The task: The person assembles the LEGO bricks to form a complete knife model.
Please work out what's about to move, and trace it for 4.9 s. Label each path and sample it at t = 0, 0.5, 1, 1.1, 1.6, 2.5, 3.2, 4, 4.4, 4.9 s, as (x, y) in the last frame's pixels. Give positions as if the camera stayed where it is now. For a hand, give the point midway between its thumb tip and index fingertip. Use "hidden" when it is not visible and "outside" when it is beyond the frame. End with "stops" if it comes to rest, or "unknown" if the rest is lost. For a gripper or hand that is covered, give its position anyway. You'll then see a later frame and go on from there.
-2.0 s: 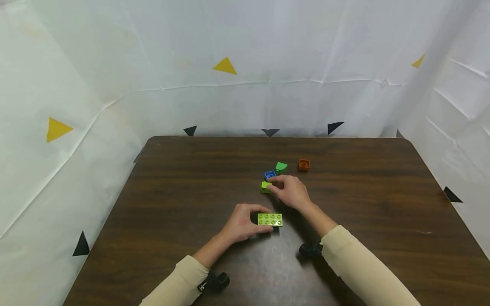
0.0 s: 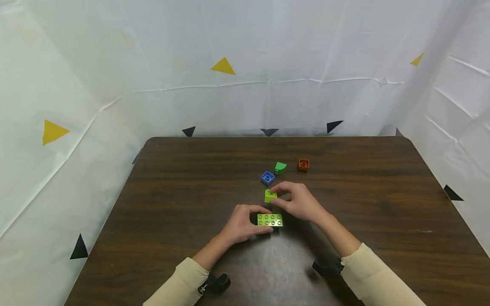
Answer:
lime green square brick: (271, 196) (271, 210) (270, 215) stops
right hand: (271, 196) (272, 213) (271, 217) stops

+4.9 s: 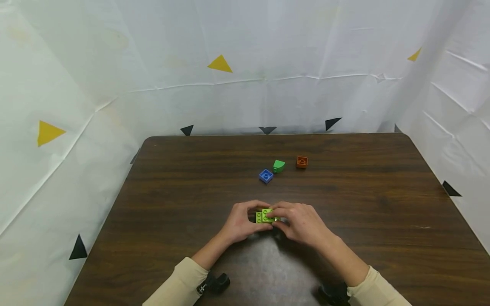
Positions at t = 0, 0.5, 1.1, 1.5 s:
right hand: (271, 218) (272, 208) (272, 180) (268, 177)

